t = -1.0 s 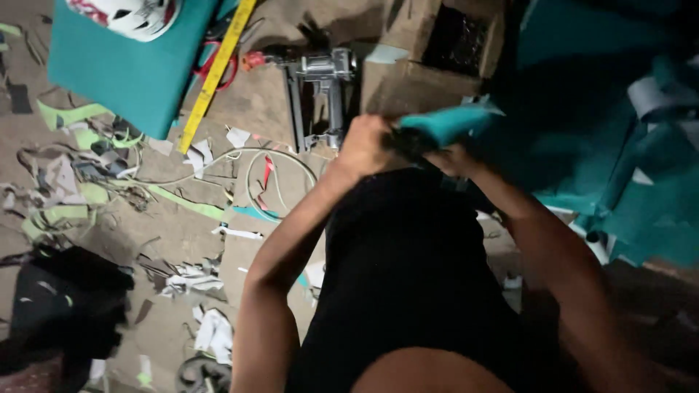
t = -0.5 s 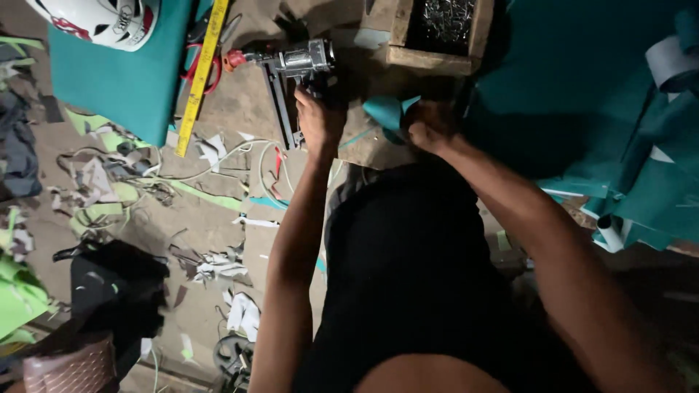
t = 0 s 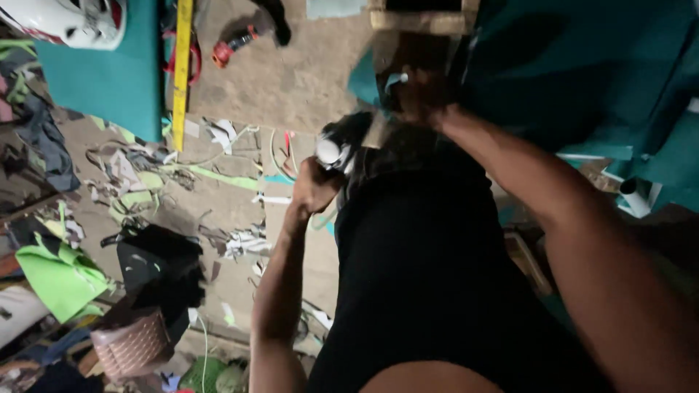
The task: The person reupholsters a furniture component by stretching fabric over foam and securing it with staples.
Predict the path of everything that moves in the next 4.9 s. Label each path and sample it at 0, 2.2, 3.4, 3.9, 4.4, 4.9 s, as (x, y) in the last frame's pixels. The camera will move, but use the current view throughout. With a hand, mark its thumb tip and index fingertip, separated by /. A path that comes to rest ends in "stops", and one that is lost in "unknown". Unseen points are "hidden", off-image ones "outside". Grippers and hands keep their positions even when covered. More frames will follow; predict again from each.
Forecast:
round pad covered in teal fabric: (380, 85) (376, 85) hidden hidden hidden (434, 68)
pneumatic staple gun: (343, 142) (374, 143) hidden hidden hidden (298, 53)
scissors with maroon handles: hidden hidden (356, 235) (366, 215) (371, 249) (363, 262)
left hand: (344, 171)/(338, 168) (371, 181)/(365, 171) (379, 242)/(378, 243) (356, 217)/(359, 215) (373, 239)/(373, 243) (374, 252)/(372, 248)
right hand: (411, 74)/(409, 88) (402, 95)/(403, 90) unknown

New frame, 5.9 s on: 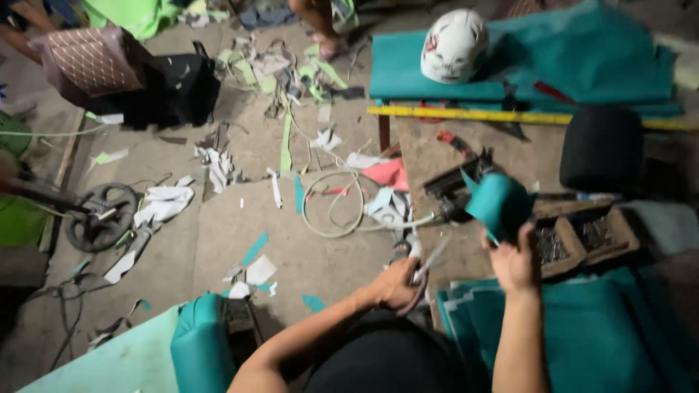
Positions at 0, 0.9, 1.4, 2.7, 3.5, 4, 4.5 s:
round pad covered in teal fabric: (502, 207) (482, 210) (487, 215) (475, 224) (482, 226) (490, 237) (477, 243)
scissors with maroon handles: (422, 275) (433, 261) (441, 274) (444, 282) (447, 288) (450, 288) (453, 287)
left hand: (426, 289)/(421, 265) (423, 283)/(426, 257) (436, 304)/(432, 285) (446, 307)/(437, 287) (448, 313)/(437, 299) (449, 318)/(439, 300) (447, 312)/(436, 296)
right hand: (543, 218)/(502, 219) (536, 193)/(480, 213) (529, 207)/(483, 211) (520, 217)/(505, 205) (528, 225)/(520, 206) (543, 232)/(536, 223) (523, 241)/(523, 225)

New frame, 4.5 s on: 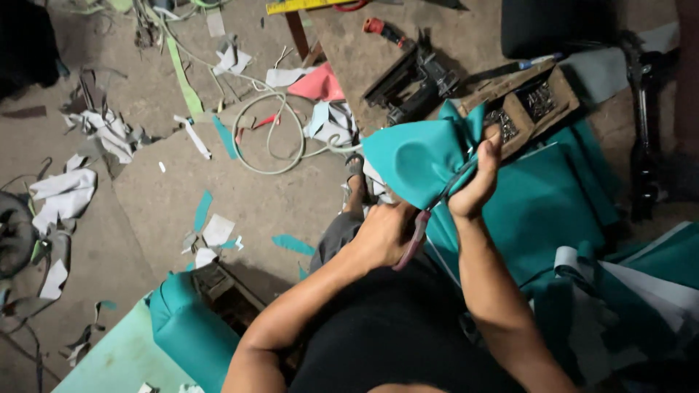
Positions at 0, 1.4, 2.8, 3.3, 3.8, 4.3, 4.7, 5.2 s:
round pad covered in teal fabric: (439, 159) (454, 164) (474, 172) (492, 178) (471, 182) (480, 180) (501, 185) (502, 179)
scissors with maroon handles: (425, 216) (432, 211) (443, 212) (441, 222) (445, 216) (447, 211) (453, 224) (456, 220)
left hand: (423, 240)/(408, 226) (423, 239)/(413, 221) (440, 232)/(430, 218) (436, 246)/(426, 221) (439, 237)/(430, 211) (443, 232)/(430, 217) (446, 253)/(436, 231) (448, 244)/(436, 228)
right hand: (487, 146)/(484, 127) (504, 135)/(478, 140) (528, 136)/(484, 134) (538, 154)/(510, 145) (512, 162)/(500, 153) (518, 147)/(500, 137) (525, 170)/(533, 150) (542, 166)/(544, 141)

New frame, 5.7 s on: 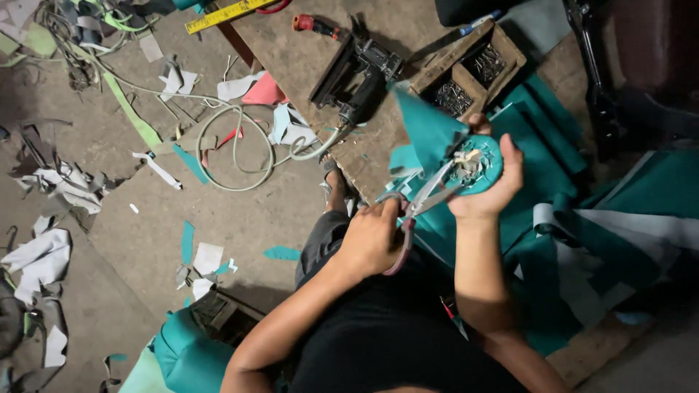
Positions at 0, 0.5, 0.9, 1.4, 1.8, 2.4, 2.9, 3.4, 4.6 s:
round pad covered in teal fabric: (473, 165) (454, 166) (459, 192) (481, 238) (488, 226) (528, 202) (535, 217) (510, 208) (499, 189)
scissors with maroon handles: (411, 214) (415, 201) (420, 213) (381, 157) (392, 136) stops
left hand: (409, 240)/(399, 213) (403, 221)/(398, 200) (402, 228)/(402, 216) (365, 171)/(364, 160) (419, 123)/(420, 116) (437, 100)/(441, 91) (427, 132)/(441, 118) (443, 95)/(447, 87) (439, 101)/(443, 95)
right hand: (521, 135)/(489, 121) (494, 134)/(454, 123) (485, 170)/(472, 174) (478, 227)/(489, 221) (482, 221)/(497, 216) (519, 204)/(528, 204) (529, 221)/(543, 218) (505, 211)/(516, 208) (493, 190)/(512, 179)

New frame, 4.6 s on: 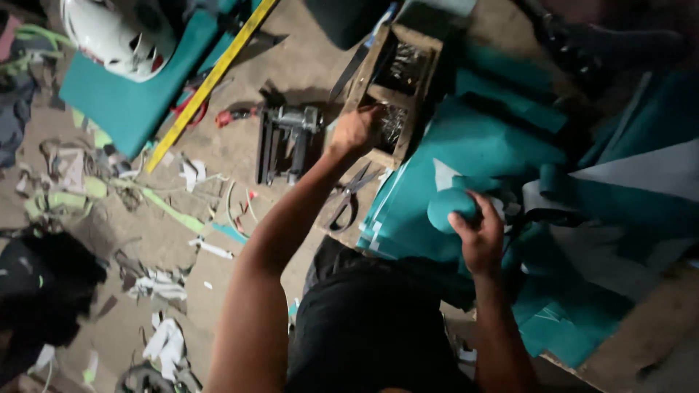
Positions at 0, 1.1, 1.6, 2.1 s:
round pad covered in teal fabric: (451, 210) (312, 214) (262, 195) (234, 160)
left hand: (375, 126)/(379, 117) (294, 243)/(295, 241) (239, 216)/(237, 212) (222, 187)/(220, 186)
right hand: (443, 215)/(463, 192) (314, 224)/(317, 194) (264, 201)/(263, 176) (239, 161)/(223, 149)

